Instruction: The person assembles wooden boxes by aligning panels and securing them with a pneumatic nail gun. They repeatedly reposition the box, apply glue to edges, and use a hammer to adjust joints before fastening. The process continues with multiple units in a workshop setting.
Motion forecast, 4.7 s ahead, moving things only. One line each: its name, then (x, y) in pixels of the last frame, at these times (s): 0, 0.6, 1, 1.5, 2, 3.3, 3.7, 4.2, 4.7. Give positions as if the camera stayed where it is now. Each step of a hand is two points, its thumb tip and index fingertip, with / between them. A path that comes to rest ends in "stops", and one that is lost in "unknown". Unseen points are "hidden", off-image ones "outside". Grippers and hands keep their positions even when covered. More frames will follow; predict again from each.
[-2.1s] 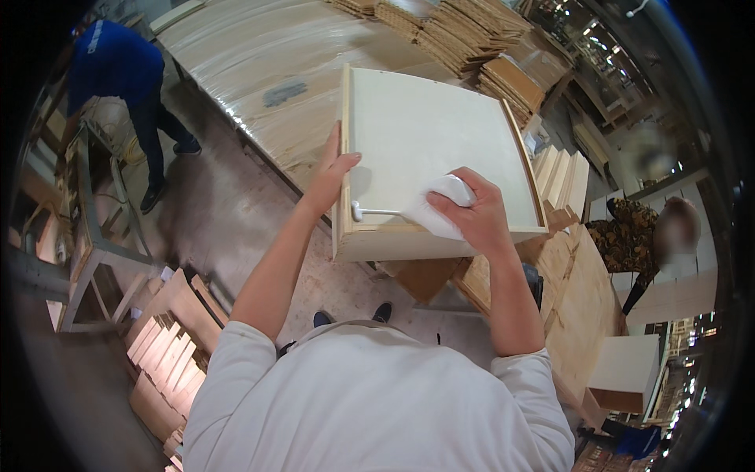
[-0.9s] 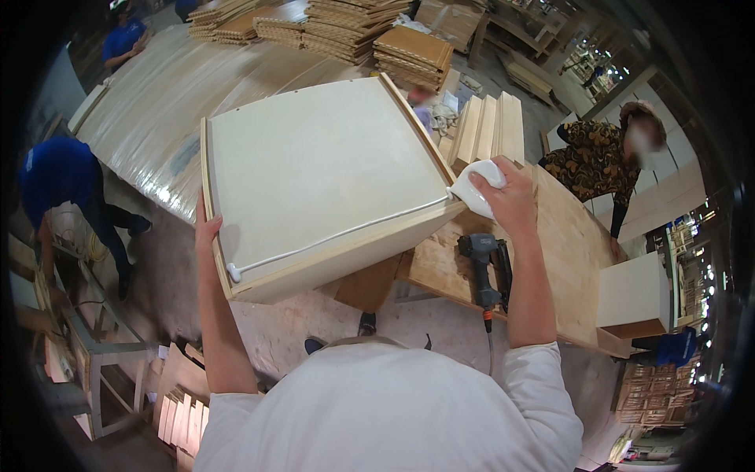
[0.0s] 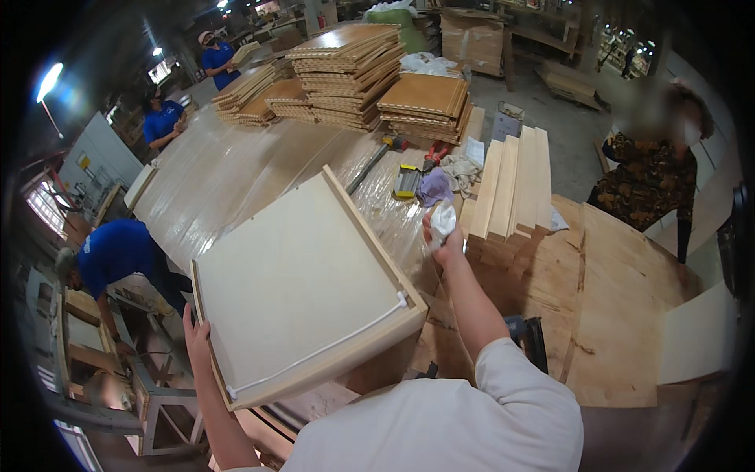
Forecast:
wooden drawer box: (304, 295) (309, 280) (309, 281) (357, 362) (357, 362) (262, 326) (267, 332) (274, 304) (251, 303)
white glue bag: (441, 224) (437, 206) stops
flat wooden strip: (541, 177) (546, 173) (543, 174) (458, 187) (427, 166) (303, 328) (306, 330) (298, 328) (257, 328)
left hand: (206, 322)/(189, 298) (203, 308)/(192, 282) (207, 305)/(197, 278) (270, 255)/(261, 208) (359, 214)/(373, 172) (300, 341)/(295, 321) (301, 345)/(297, 323) (292, 354)/(284, 330) (254, 343)/(244, 321)
right hand: (453, 213)/(434, 210) (518, 210)/(533, 186) (517, 217)/(530, 182) (480, 251)/(482, 210) (425, 276)/(434, 237) (338, 323)/(329, 309) (341, 328)/(332, 315) (325, 342)/(314, 321) (286, 358)/(276, 328)

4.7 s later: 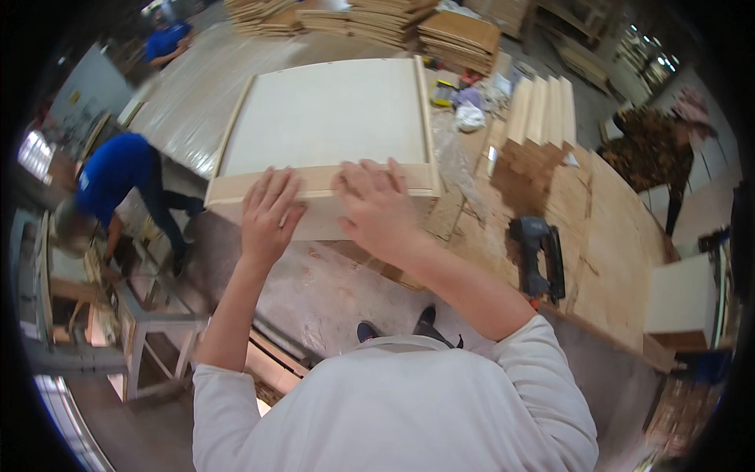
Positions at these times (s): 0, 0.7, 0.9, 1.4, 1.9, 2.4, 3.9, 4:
wooden drawer box: (330, 142) (315, 143) (331, 139) (336, 141) (384, 135) (383, 137) (446, 130) (448, 129)
flat wooden strip: (319, 182) (320, 180) (320, 180) (322, 181) (319, 175) (332, 178) (415, 150) (416, 149)
gray pneumatic nail gun: (537, 251) (537, 251) (537, 251) (538, 252) (541, 231) (524, 217) (507, 203) (506, 201)
left hand: (305, 205)/(300, 177) (309, 201)/(290, 170) (296, 197)/(282, 170) (402, 199)/(405, 173) (381, 194)/(381, 171) (376, 198)/(372, 175) (457, 143)/(460, 124) (457, 142)/(461, 124)
right hand: (352, 214)/(348, 177) (377, 220)/(378, 177) (367, 218)/(369, 180) (524, 258)/(546, 238) (533, 249)/(544, 232) (519, 236)/(515, 238) (493, 222)/(489, 224) (491, 221)/(487, 224)

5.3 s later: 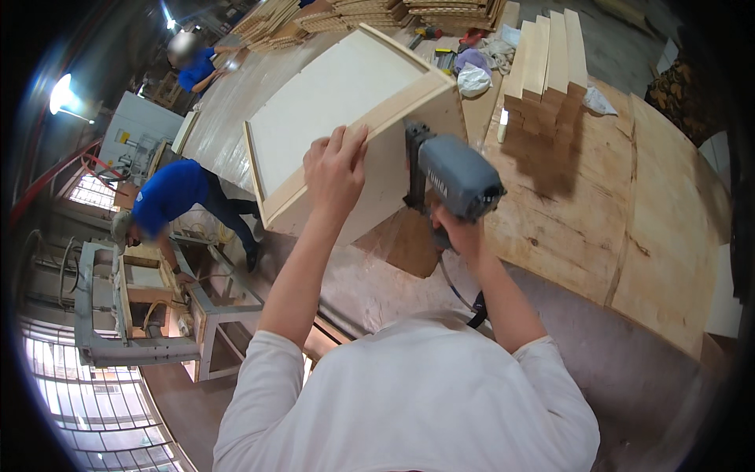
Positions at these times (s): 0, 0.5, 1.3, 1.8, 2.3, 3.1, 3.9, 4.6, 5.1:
wooden drawer box: (354, 127) (362, 134) (360, 133) (359, 132) (360, 133) (363, 130) (360, 135) (341, 138) (346, 146)
flat wooden strip: (352, 136) (339, 152) (293, 198) (277, 218) (276, 227) (278, 234) (255, 239) stops
gray pneumatic nail gun: (448, 181) (413, 204) (361, 251) (353, 254) (339, 271) (320, 304) (297, 309) (335, 348) (313, 351)
left hand: (364, 147)/(367, 128) (341, 170)/(342, 148) (309, 202)/(305, 182) (308, 200)/(306, 180) (313, 197)/(309, 178) (297, 191)/(302, 176) (281, 205)/(294, 179) (301, 204)/(290, 190) (365, 214)/(353, 203)
right hand: (434, 208)/(437, 205) (414, 219)/(413, 217) (376, 253)/(378, 255) (371, 253)/(372, 255) (366, 252)/(370, 253) (363, 264)/(365, 267) (342, 277)/(346, 276) (379, 306)/(383, 294) (390, 297)/(406, 286)

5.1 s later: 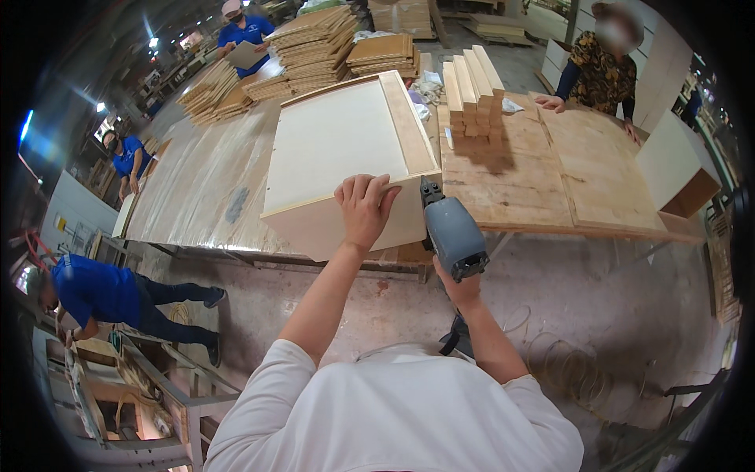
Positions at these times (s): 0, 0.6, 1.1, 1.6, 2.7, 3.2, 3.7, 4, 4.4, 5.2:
wooden drawer box: (348, 159) (351, 160) (350, 158) (358, 151) (340, 181) (443, 116) (608, 131) (619, 137) (611, 145) (614, 131)
flat wooden strip: (405, 120) (405, 120) (405, 120) (405, 120) (422, 141) (569, 148) (657, 190) (649, 166) (638, 156) (649, 132)
gray pneumatic nail gun: (451, 234) (453, 235) (524, 208) (513, 171) (507, 165) stops
left hand: (396, 189)/(387, 178) (389, 188)/(389, 179) (385, 201)/(387, 184) (302, 227)/(283, 228) (327, 278)/(309, 292) (369, 208)/(310, 188) (577, 119)/(556, 79) (592, 107)/(572, 82) (565, 124)/(559, 125) (404, 247)/(398, 238)
right hand: (431, 262)/(440, 247) (438, 259)/(442, 256) (516, 219)/(520, 205) (501, 181)/(512, 162) (431, 177)/(417, 184) (494, 176)/(471, 175) (620, 193)/(612, 181) (632, 197)/(631, 196) (633, 197)/(634, 196) (503, 182)/(504, 164)

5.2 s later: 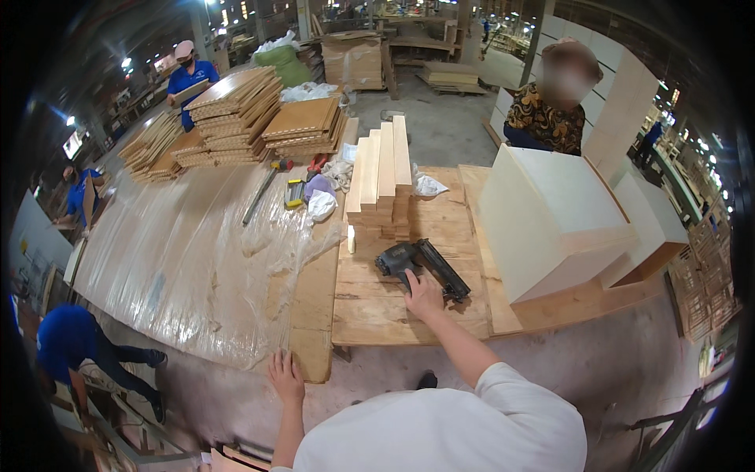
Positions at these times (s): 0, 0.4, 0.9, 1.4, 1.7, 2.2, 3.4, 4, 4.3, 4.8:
left hand: (296, 362)/(290, 352) (305, 349)/(302, 341) (295, 351)/(292, 352) (327, 360)/(326, 363) (328, 364)/(327, 366) (356, 373)/(351, 373) stops

